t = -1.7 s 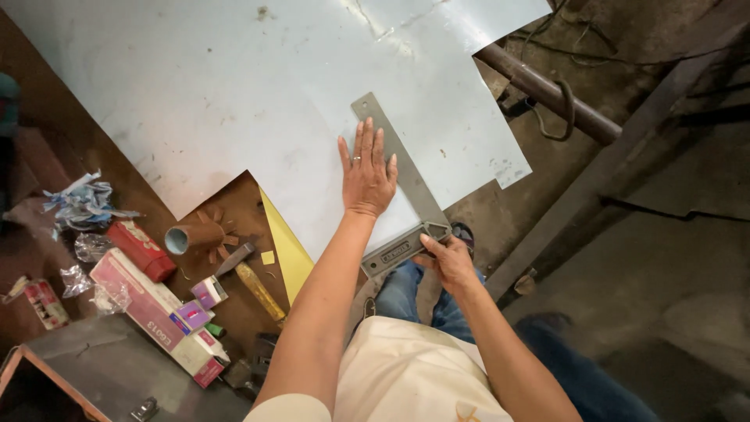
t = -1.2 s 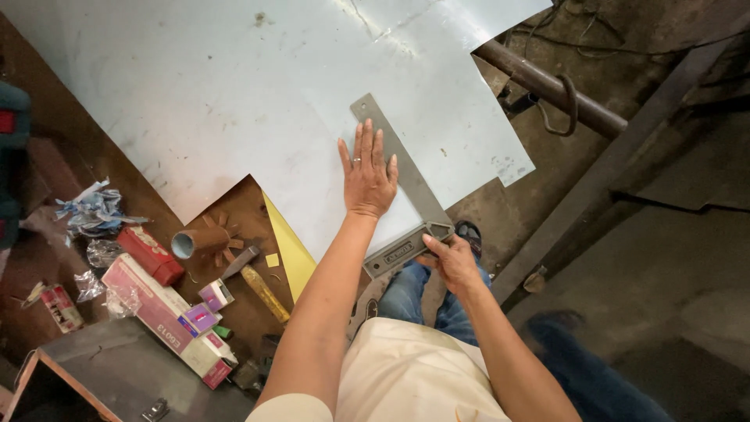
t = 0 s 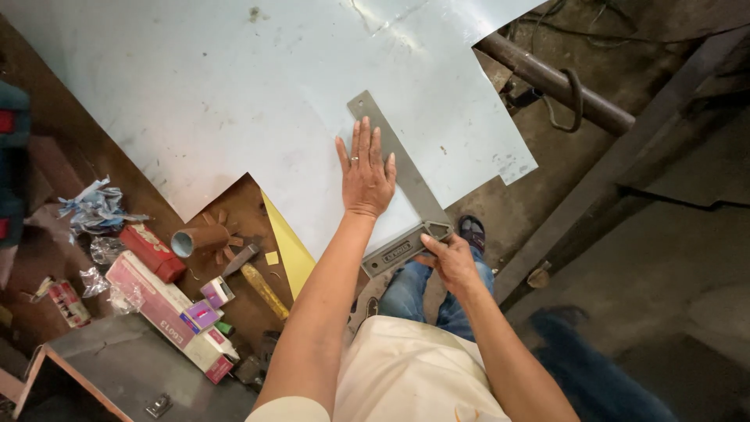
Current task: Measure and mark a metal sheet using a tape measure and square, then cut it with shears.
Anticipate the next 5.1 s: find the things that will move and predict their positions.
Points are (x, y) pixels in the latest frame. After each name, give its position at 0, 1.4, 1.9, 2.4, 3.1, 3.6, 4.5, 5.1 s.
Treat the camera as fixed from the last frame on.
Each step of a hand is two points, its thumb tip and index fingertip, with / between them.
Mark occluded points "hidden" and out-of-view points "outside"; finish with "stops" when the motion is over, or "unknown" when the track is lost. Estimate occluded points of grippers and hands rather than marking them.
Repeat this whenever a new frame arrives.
steel try square: (411, 188) (408, 180) (399, 173) (400, 173) (403, 174) (405, 175) (410, 175) (418, 200)
small flat metal marking piece: hidden (425, 134) (398, 79) (395, 74) (459, 208) (411, 98) (479, 246) (461, 245)
left hand: (391, 157)/(375, 127) (419, 205)/(384, 121) (415, 207)/(383, 126) (417, 207)/(387, 128) (421, 207)/(388, 126) (419, 208)/(387, 125) (424, 206)/(390, 124) (426, 209)/(367, 165)
right hand: (425, 236)/(421, 231) (422, 125)/(431, 113) (391, 90)/(397, 94) (399, 83)/(407, 76) (456, 216)/(468, 216) (407, 112)/(417, 112) (480, 247)/(488, 251) (466, 251)/(463, 252)

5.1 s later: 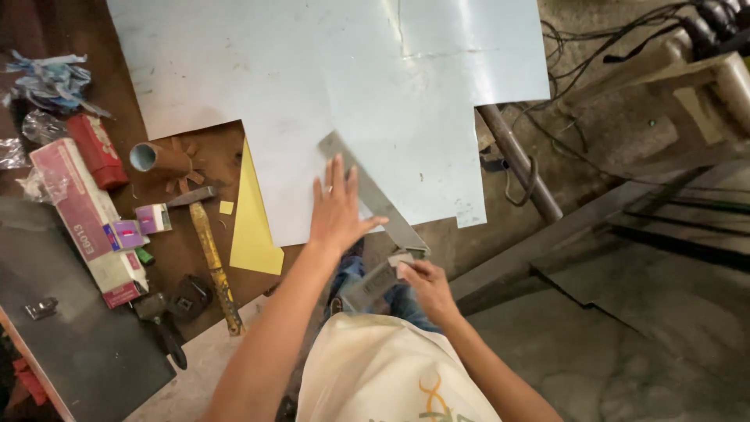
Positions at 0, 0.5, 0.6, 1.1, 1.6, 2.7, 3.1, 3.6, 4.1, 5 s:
steel try square: (386, 211) (179, 269) (108, 288) (95, 220) (101, 227) (298, 293) stops
black tape measure with yellow blade: (190, 298) (190, 298) (190, 298) hidden hidden (273, 302) (377, 280) (382, 115) (394, 109) (384, 113)
small flat metal marking piece: (401, 263) (300, 279) (275, 283) (277, 217) (299, 259) (341, 283) (404, 283) (434, 237) (424, 257) (426, 244)
left hand: (386, 221)/(348, 165) (254, 231)/(243, 237) (216, 243)/(194, 249) (189, 229)/(154, 217) (163, 270)/(132, 272) (260, 293)/(274, 286) (390, 302)/(386, 273) (387, 144)/(386, 129) (401, 151)/(394, 126) (391, 162)/(381, 120)
right hand: (404, 269)/(399, 269) (310, 275)/(316, 271) (275, 283)/(284, 279) (276, 219)/(284, 222) (298, 264)/(300, 254) (349, 289)/(337, 286) (389, 286)/(388, 287) (427, 232)/(425, 235) (427, 247)/(426, 240) (429, 237)/(423, 237)

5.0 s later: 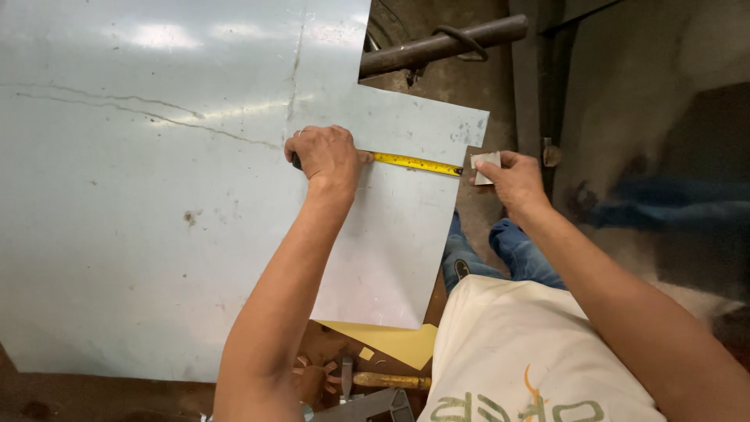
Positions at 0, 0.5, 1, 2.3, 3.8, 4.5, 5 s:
small flat metal marking piece: (485, 168) (477, 158) (422, 168) (415, 162) (421, 167) (422, 169) (422, 175)
right hand: (478, 162)/(477, 162) (472, 151)/(467, 154) (417, 168)/(417, 171) (410, 163)/(411, 171) (412, 167)/(420, 176) (415, 169)/(423, 175) (412, 175)/(423, 179)

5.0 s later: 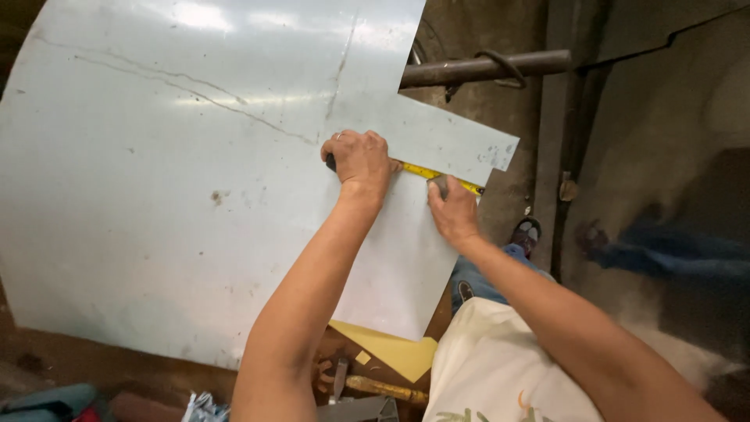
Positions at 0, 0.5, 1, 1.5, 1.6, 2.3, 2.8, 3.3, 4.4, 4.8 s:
steel try square: (355, 409) (355, 409) (355, 409) (355, 409) (355, 409) (355, 409) outside outside (378, 196) (377, 50)
black tape measure with yellow blade: (346, 158) (344, 162) (342, 152) (349, 258) (345, 283) (382, 410) hidden hidden outside outside
small flat metal marking piece: (438, 185) (438, 184) (441, 184) (438, 160) (437, 160) (355, 184) (414, 139) (434, 111) (431, 227) hidden
left hand: (394, 163)/(359, 148) (396, 169)/(357, 152) (383, 154)/(367, 146) (372, 229)/(369, 207) (364, 253)/(350, 233) (387, 376)/(382, 387) (362, 389)/(345, 389) (358, 407)/(348, 411) (449, 230)/(450, 218) (336, 337)/(327, 353)
right hand: (429, 184)/(439, 189) (431, 184)/(442, 191) (435, 185)/(446, 177) (429, 173)/(438, 163) (429, 167)/(438, 163) (325, 182)/(335, 171) (401, 135)/(389, 110) (421, 104)/(410, 106) (512, 118)/(502, 97) (493, 58)/(484, 44)

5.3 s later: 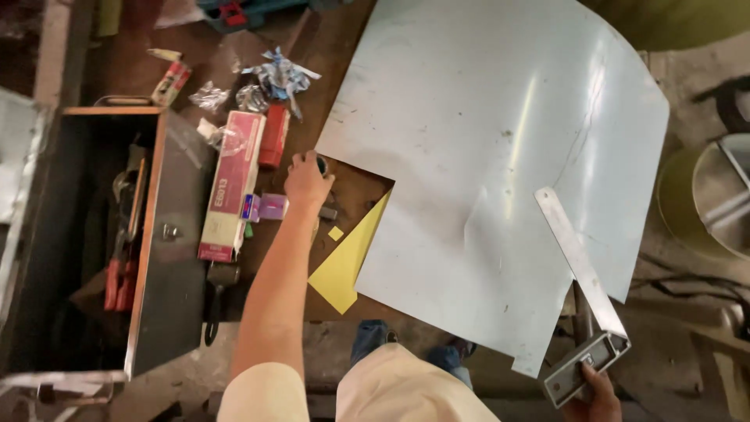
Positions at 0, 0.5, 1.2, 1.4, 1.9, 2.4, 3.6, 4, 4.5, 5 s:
steel try square: (588, 281) (598, 303) (619, 298) (625, 290) (638, 309) (573, 321) (474, 343) (477, 321) (474, 314) (471, 308)
large notched metal sheet: (506, 166) (506, 166) (506, 166) (495, 148) (493, 154) (496, 168) stops
rusty tube with flared tabs: (318, 170) (219, 154) (222, 179) stops
left hand: (333, 180)/(312, 154) (259, 159)/(215, 140) (423, 311)/(408, 318) (444, 308)/(439, 304) (427, 298)/(428, 296) (414, 299)/(414, 295) (453, 333)/(457, 337) (442, 324)/(430, 323) (449, 305)/(426, 273) (449, 300)/(422, 268)
right hand: (589, 365)/(587, 351) (590, 382)/(590, 367) (621, 377)/(618, 366) (637, 375)/(628, 369) (636, 395)/(632, 383) (551, 409)/(557, 404) (514, 380)/(505, 370) (516, 367)/(511, 360) (507, 349)/(502, 342) (503, 340)/(498, 334)

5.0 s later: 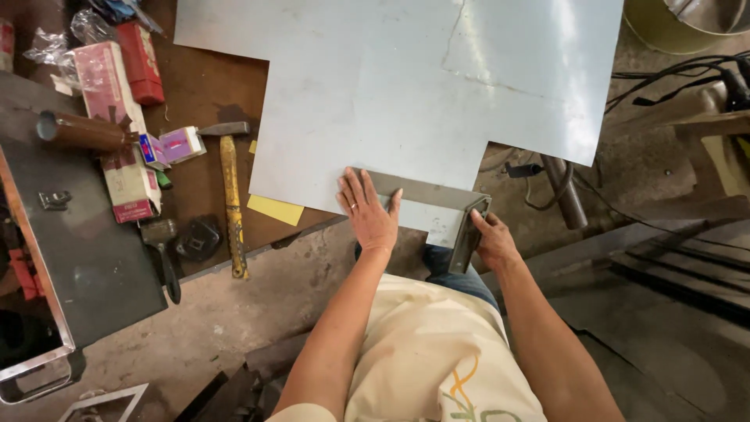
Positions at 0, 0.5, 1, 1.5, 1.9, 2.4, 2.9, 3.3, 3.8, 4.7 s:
steel try square: (434, 195) (430, 193) (430, 194) (430, 197) (429, 198) (426, 193) (411, 199) (410, 197) (414, 195) (418, 194)
large notched metal sheet: (393, 49) (393, 49) (393, 49) (393, 49) (393, 49) (393, 49) (385, 27) stops
left hand: (400, 191)/(361, 170) (403, 191)/(361, 168) (404, 193)/(360, 171) (416, 197)/(358, 174) (417, 197)/(356, 172) (412, 192)/(355, 168) (391, 198)/(351, 230) (392, 199)/(381, 211) (395, 195)/(385, 208) (399, 193)/(395, 213)
right hand: (474, 212)/(469, 210) (470, 212)/(468, 210) (466, 215)/(464, 212) (464, 216)/(461, 211) (459, 219)/(456, 219) (454, 218)/(454, 214) (444, 224)/(444, 220) (444, 221)/(446, 219) (448, 216)/(448, 212) (454, 214)/(455, 211)

